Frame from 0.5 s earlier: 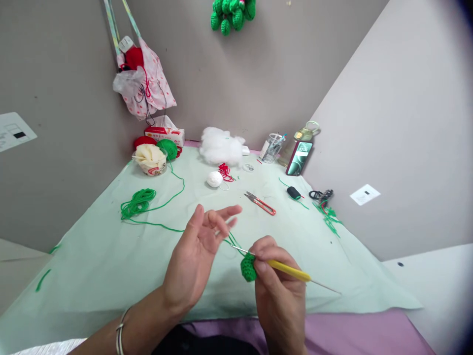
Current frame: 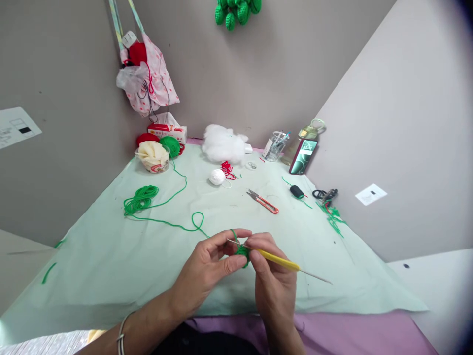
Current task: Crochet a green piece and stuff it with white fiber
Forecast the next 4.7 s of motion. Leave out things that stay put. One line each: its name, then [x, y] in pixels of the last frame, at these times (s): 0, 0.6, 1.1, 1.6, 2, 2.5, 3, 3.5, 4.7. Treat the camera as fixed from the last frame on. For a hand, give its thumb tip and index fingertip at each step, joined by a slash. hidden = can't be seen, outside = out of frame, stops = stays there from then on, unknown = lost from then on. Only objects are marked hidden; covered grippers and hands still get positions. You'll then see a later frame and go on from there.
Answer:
yellow-handled crochet hook: [279, 260] [281, 242] [255, 305] [277, 271] [284, 261] [294, 257] [286, 248] [297, 273] [293, 261]
small green crochet piece: [243, 254] [238, 255] [238, 254] [239, 255] [239, 259] [233, 249] [236, 255] stops
left hand: [249, 255]/[250, 233] [242, 254]/[243, 229] [243, 249]/[242, 228] [243, 249]/[241, 226] [246, 256]/[247, 231] [239, 244]/[241, 230] [241, 253]/[241, 230] [240, 247]/[242, 228] [240, 254]/[242, 235]
right hand: [249, 251]/[248, 245] [270, 237]/[255, 246] [242, 263]/[231, 254] [253, 258]/[246, 251] [260, 252]/[248, 253] [265, 248]/[255, 247] [270, 247]/[255, 250] [263, 257]/[252, 251] [264, 254]/[251, 249]

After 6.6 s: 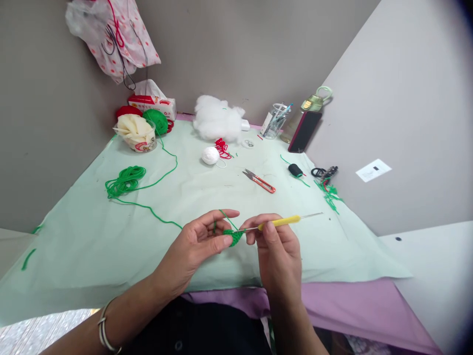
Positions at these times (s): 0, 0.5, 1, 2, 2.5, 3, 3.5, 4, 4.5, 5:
yellow-handled crochet hook: [281, 222] [285, 258] [279, 245] [279, 232] [288, 242] [280, 237] [287, 236] [285, 234] [284, 235] [289, 234]
loose bundle of green yarn: [126, 180] [126, 180] [126, 180] [126, 180] [126, 180] [129, 181] [132, 181] [131, 181] [133, 180] [135, 182]
right hand: [267, 221]/[253, 226] [251, 245]/[238, 235] [249, 232]/[239, 230] [254, 226]/[244, 227] [257, 236]/[243, 234] [255, 230]/[244, 229] [260, 230]/[248, 229] [260, 230]/[246, 229] [262, 230]/[249, 231] [262, 229]/[250, 228]

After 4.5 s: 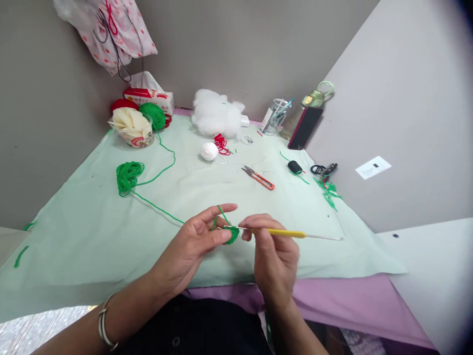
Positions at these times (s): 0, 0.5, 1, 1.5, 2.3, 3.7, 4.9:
yellow-handled crochet hook: [285, 233] [289, 232] [287, 235] [289, 236] [277, 269] [256, 274] [278, 225]
loose bundle of green yarn: [129, 176] [131, 177] [130, 177] [129, 179] [133, 181] [132, 182] [136, 185]
left hand: [234, 226]/[235, 204] [232, 224]/[236, 208] [232, 229]/[236, 213] [232, 224]/[235, 207] [236, 227]/[238, 209] [238, 231]/[235, 209] [235, 229]/[239, 216]
right hand: [261, 228]/[248, 228] [262, 226]/[250, 225] [259, 230]/[244, 227] [264, 229]/[252, 229] [249, 243]/[238, 233] [239, 246]/[227, 237] [262, 224]/[249, 225]

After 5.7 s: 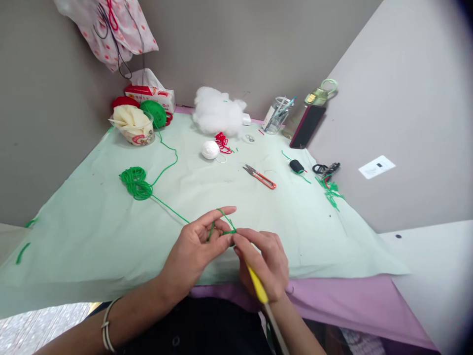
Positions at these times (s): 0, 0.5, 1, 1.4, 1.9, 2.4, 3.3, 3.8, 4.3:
yellow-handled crochet hook: [257, 283] [282, 246] [278, 236] [284, 225] [255, 282] [281, 243] [267, 206] [244, 171] [236, 171]
small green crochet piece: [230, 235] [232, 231] [235, 234] [232, 234] [228, 232] [230, 231] [237, 224] [223, 183] [215, 179]
loose bundle of green yarn: [137, 183] [139, 185] [140, 187] [140, 187] [140, 187] [142, 189] [143, 191] [155, 194] [155, 194]
left hand: [238, 231]/[238, 210] [241, 230]/[239, 209] [240, 230]/[241, 213] [236, 229]/[239, 214] [237, 231]/[238, 211] [239, 229]/[238, 204] [250, 234]/[251, 200] [236, 188]/[236, 168] [228, 181]/[233, 172]
right hand: [239, 246]/[230, 237] [249, 233]/[237, 226] [255, 227]/[243, 225] [267, 223]/[252, 225] [237, 248]/[229, 236] [254, 232]/[241, 231] [260, 203]/[248, 206] [236, 164]/[229, 172] [222, 170]/[217, 174]

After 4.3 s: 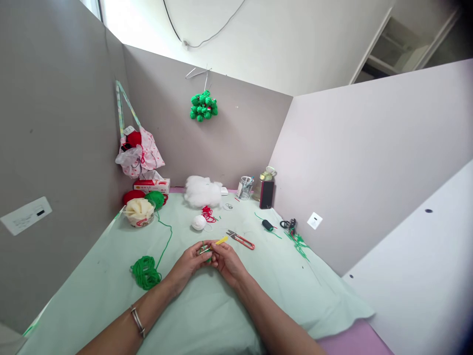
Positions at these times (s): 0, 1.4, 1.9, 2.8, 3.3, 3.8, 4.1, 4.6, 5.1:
yellow-handled crochet hook: [220, 242] [225, 232] [243, 237] [245, 210] [247, 211] [250, 210] [252, 218] [248, 228] [255, 218]
small green crochet piece: [206, 250] [209, 242] [226, 219] [226, 217] [225, 217] [224, 219] [223, 222] [224, 221] [225, 218]
left hand: [215, 251]/[219, 242] [211, 239]/[211, 232] [230, 212]/[232, 211] [228, 211]/[230, 207] [229, 212]/[229, 207] [227, 215]/[227, 209] [226, 220]/[227, 211] [228, 219]/[228, 215] [228, 211]/[229, 209]
right hand: [211, 243]/[207, 245] [218, 231]/[212, 240] [234, 227]/[228, 215] [234, 212]/[229, 211] [237, 212]/[231, 211] [243, 211]/[235, 213] [238, 219]/[231, 216] [234, 225]/[226, 217] [240, 219]/[234, 214]

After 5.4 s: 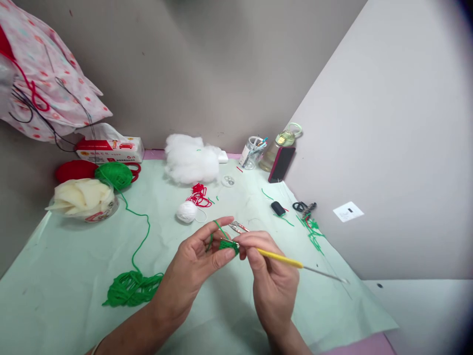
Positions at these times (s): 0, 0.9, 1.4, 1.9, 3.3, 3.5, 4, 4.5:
yellow-handled crochet hook: [279, 257] [279, 237] [275, 283] [276, 262] [282, 239] [287, 246] [296, 274] [283, 254]
loose bundle of green yarn: [132, 289] [135, 287] [137, 287] [142, 285] [149, 281] stops
left hand: [238, 246]/[234, 220] [232, 241]/[237, 228] [233, 247]/[234, 228] [235, 244]/[238, 224] [235, 246]/[239, 228] [233, 246]/[238, 229] [237, 246]/[243, 229] [237, 246]/[239, 225]
right hand: [244, 247]/[233, 244] [264, 233]/[249, 241] [244, 259]/[230, 254] [248, 247]/[236, 245] [268, 236]/[255, 243] [268, 243]/[250, 246] [257, 257]/[246, 253] [254, 245]/[242, 242]

